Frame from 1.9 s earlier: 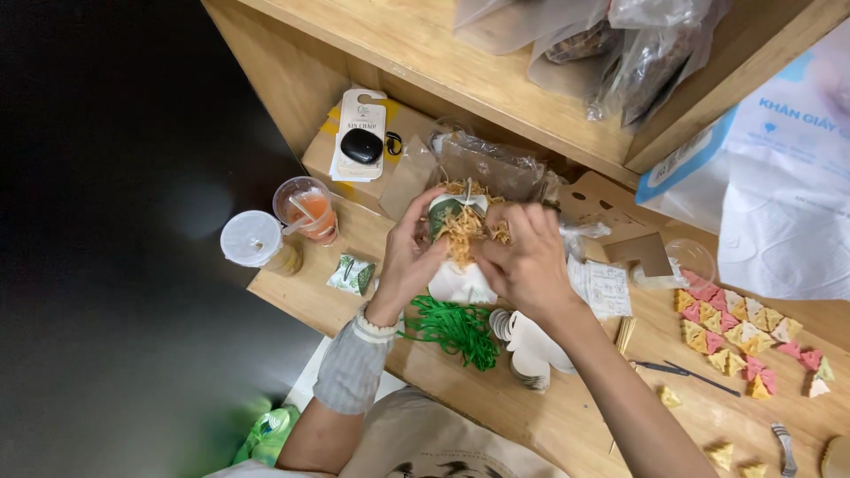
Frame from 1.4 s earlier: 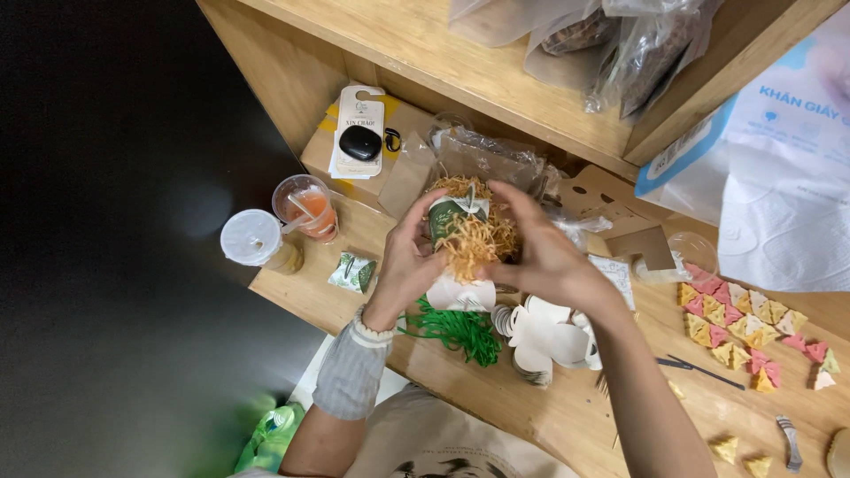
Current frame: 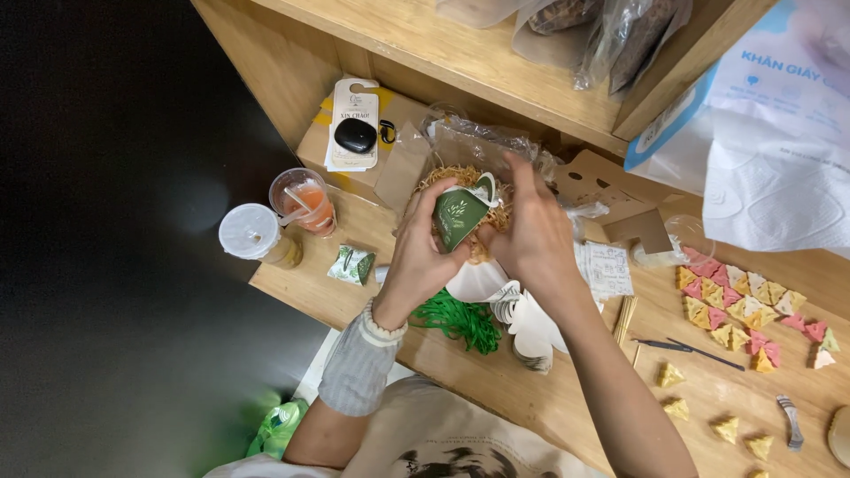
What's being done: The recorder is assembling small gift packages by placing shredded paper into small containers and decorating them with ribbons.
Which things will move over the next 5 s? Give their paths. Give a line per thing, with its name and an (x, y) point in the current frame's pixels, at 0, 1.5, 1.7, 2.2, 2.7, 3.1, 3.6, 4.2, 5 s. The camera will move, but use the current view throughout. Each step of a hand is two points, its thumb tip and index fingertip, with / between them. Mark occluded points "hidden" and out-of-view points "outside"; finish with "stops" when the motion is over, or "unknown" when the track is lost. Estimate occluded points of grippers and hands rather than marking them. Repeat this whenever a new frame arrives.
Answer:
green and white leaf-print gift box: (466, 226) (479, 235) (479, 236) (479, 244) (450, 233) (432, 268) (426, 303) (485, 290) (501, 359)
clump of tan shredded paper: (481, 242) (493, 240) (495, 244) (500, 237) (446, 217) hidden hidden hidden hidden
left hand: (461, 241)/(451, 177) (478, 234)/(464, 192) (485, 241)/(466, 192) (496, 255)/(474, 204) (449, 236)/(422, 213) (382, 257)/(397, 251) (403, 287)/(422, 263) (463, 295)/(478, 281) (477, 376)/(475, 371)
right hand: (479, 232)/(508, 152) (530, 249)/(529, 225) (512, 256)/(525, 219) (503, 251)/(537, 187) (467, 299)/(512, 221) (438, 318)/(483, 245) (435, 349)/(478, 272) (486, 316)/(488, 292) (502, 385)/(507, 381)

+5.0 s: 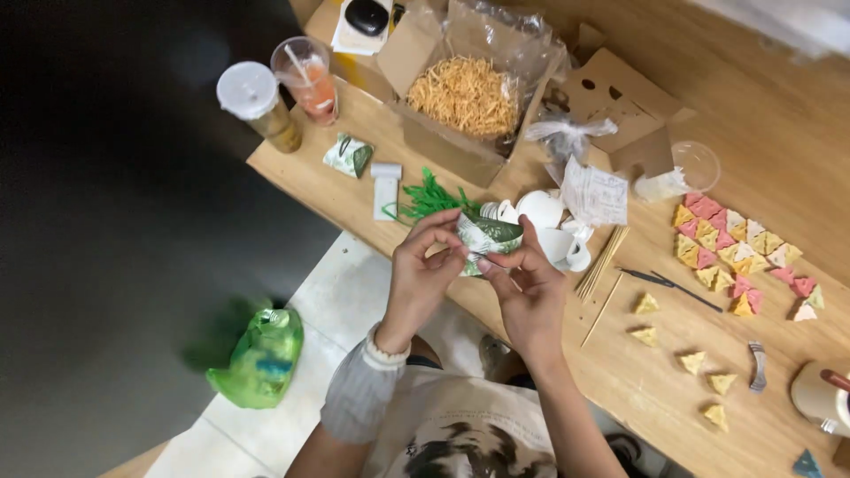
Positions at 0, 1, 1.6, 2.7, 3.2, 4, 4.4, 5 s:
green and white leaf-print gift box: (486, 244) (383, 303) (382, 278) (482, 407) (495, 343) (506, 300) stops
green ribbon strand: hidden hidden hidden (499, 359) (538, 301) (551, 319) (506, 294) (533, 287)
left hand: (461, 259)/(459, 252) (395, 318)/(360, 289) (391, 291)/(363, 262) (472, 425)/(494, 331) (500, 373)/(492, 306) (495, 307)/(492, 302) (492, 304)/(492, 298) (495, 90)/(512, 63)
right hand: (483, 270)/(489, 265) (438, 227)/(433, 220) (431, 192)/(428, 194) (553, 307)/(560, 268) (547, 302)/(542, 298) (547, 313)/(548, 310) (502, 310)/(502, 303) (547, 288)/(540, 291)

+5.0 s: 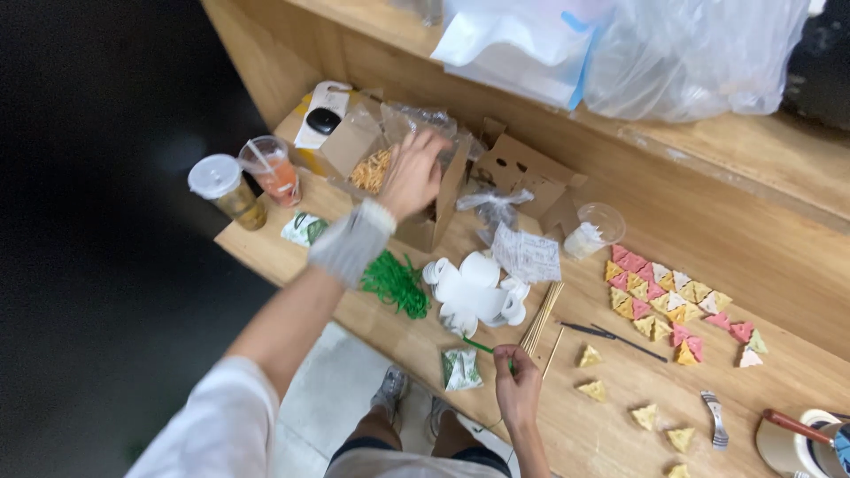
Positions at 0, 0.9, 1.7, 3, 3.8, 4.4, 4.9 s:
green and white leaf-print gift box: (461, 369) (461, 369) (461, 369) (461, 369) (459, 348) (204, 352) (467, 335)
green ribbon strand: (489, 349) (493, 351) (611, 454) (426, 376) (447, 382) (278, 351) hidden
stained closed cardboard box: hidden hidden outside outside (581, 458) (468, 391) (478, 345)
left hand: (434, 168)/(446, 147) (452, 181)/(438, 139) (553, 412)/(554, 415) (399, 335)/(396, 333) (475, 369)/(436, 338) (194, 357)/(210, 326) (463, 346)/(450, 329)
right hand: (501, 349)/(496, 353) (503, 353)/(499, 353) (669, 455)/(660, 436) outside outside/(648, 459) (508, 446)/(504, 360) (494, 397)/(503, 317)

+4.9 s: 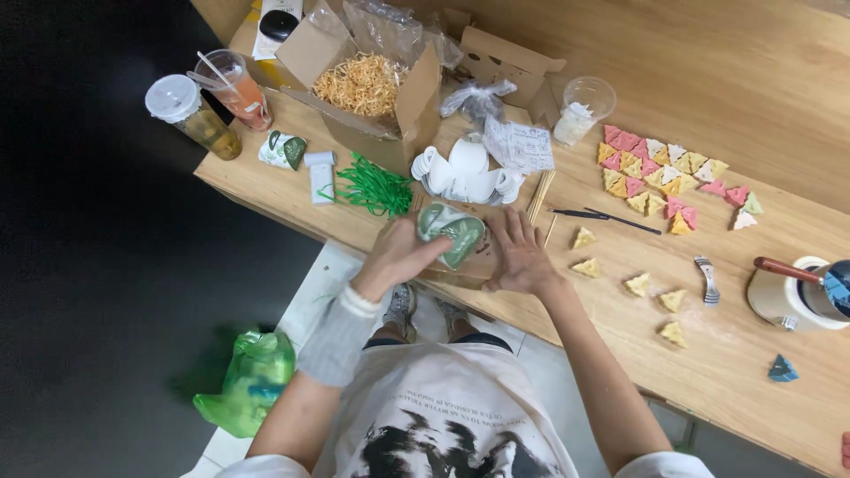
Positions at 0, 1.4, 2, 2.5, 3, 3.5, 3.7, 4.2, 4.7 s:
green and white leaf-print gift box: (450, 232) (449, 242) (458, 247) (460, 248) (460, 248) (452, 235) stops
green ribbon strand: hidden (474, 295) (485, 267) (470, 243) (430, 250) (465, 241) (465, 236) (460, 257) (450, 259)
left hand: (448, 244)/(435, 232) (443, 250)/(439, 214) (442, 235)/(447, 226) (444, 233)/(443, 231) (318, 269)/(319, 269) (445, 252)/(437, 226) (443, 250)/(422, 236) (449, 264)/(445, 275) (444, 251)/(439, 252)
right hand: (488, 295)/(489, 218) (480, 242)/(472, 248) (485, 232)/(484, 225) (472, 228)/(474, 219) (502, 274)/(500, 280) (477, 246)/(473, 253) (486, 241)/(482, 247) (485, 268)/(479, 271) (454, 284)/(451, 279)

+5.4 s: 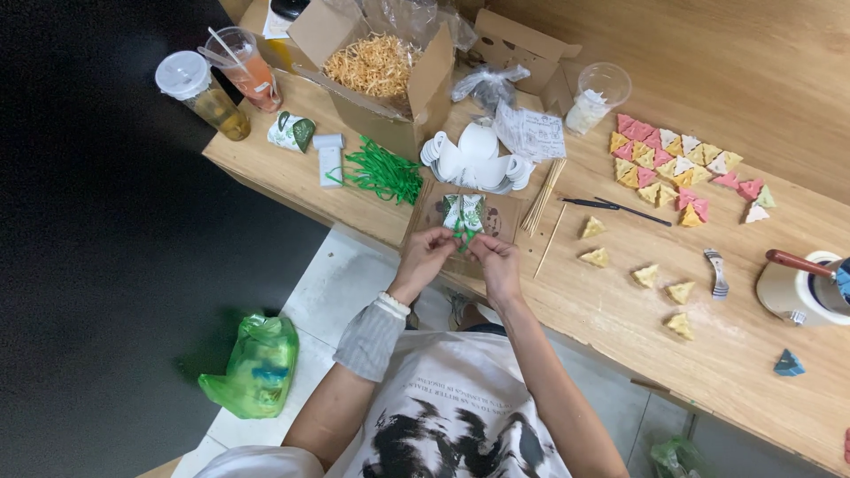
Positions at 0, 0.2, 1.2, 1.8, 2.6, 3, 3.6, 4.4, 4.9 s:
green ribbon strand: (464, 239) (457, 228) (459, 221) (464, 221) (471, 230) (466, 229) (460, 233) (456, 227) (455, 234)
left hand: (452, 242)/(457, 240) (412, 230)/(416, 235) (442, 218)/(438, 218) (442, 229)/(437, 229) (458, 235)/(463, 229) (459, 236)/(464, 228) (467, 237)/(467, 237) (457, 221)/(456, 226) (454, 237)/(451, 231)
right hand: (473, 239)/(466, 239) (507, 240)/(501, 240) (481, 227)/(481, 224) (497, 220)/(496, 218) (495, 237)/(488, 233) (476, 243)/(472, 239) (475, 235)/(467, 220) (474, 235)/(473, 229) (466, 235)/(458, 224)

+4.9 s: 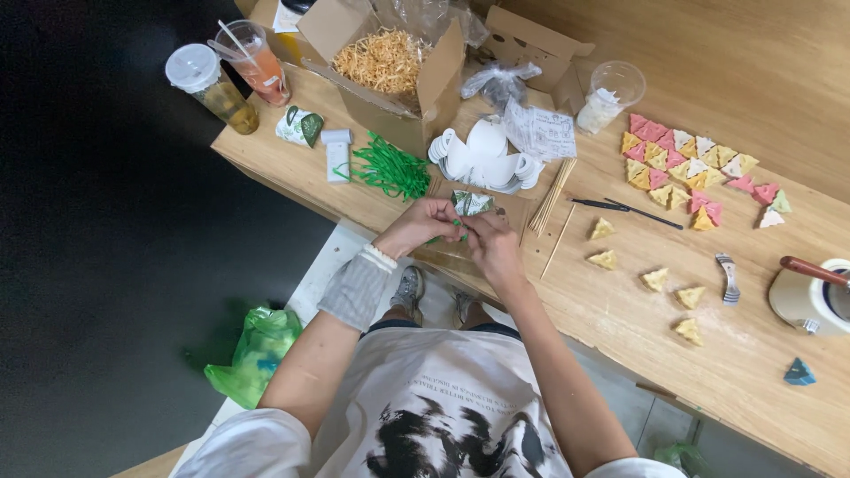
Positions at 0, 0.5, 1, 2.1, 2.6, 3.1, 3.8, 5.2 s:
green and white leaf-print gift box: (471, 204) (471, 204) (471, 204) (474, 214) (474, 215) (478, 216) (325, 175) (265, 139)
green and white leaf-print gift box: (299, 126) (299, 126) (299, 126) (299, 126) (299, 126) (299, 126) (299, 126) (437, 197)
green ribbon strand: (460, 230) (468, 227) (468, 231) (471, 224) (472, 223) (480, 225) (324, 183) (263, 141)
left hand: (458, 233)/(455, 227) (463, 229)/(459, 225) (458, 236)/(456, 230) (436, 226)/(434, 200) (448, 214)/(450, 207) (463, 217)/(451, 193) (321, 195)/(310, 193) (422, 195)/(412, 196)
right hand: (471, 231)/(464, 220) (477, 227)/(475, 219) (478, 238)/(475, 231) (488, 224)/(496, 209) (501, 229)/(497, 217) (508, 240)/(503, 214) (495, 245)/(488, 214) (448, 232)/(468, 189)

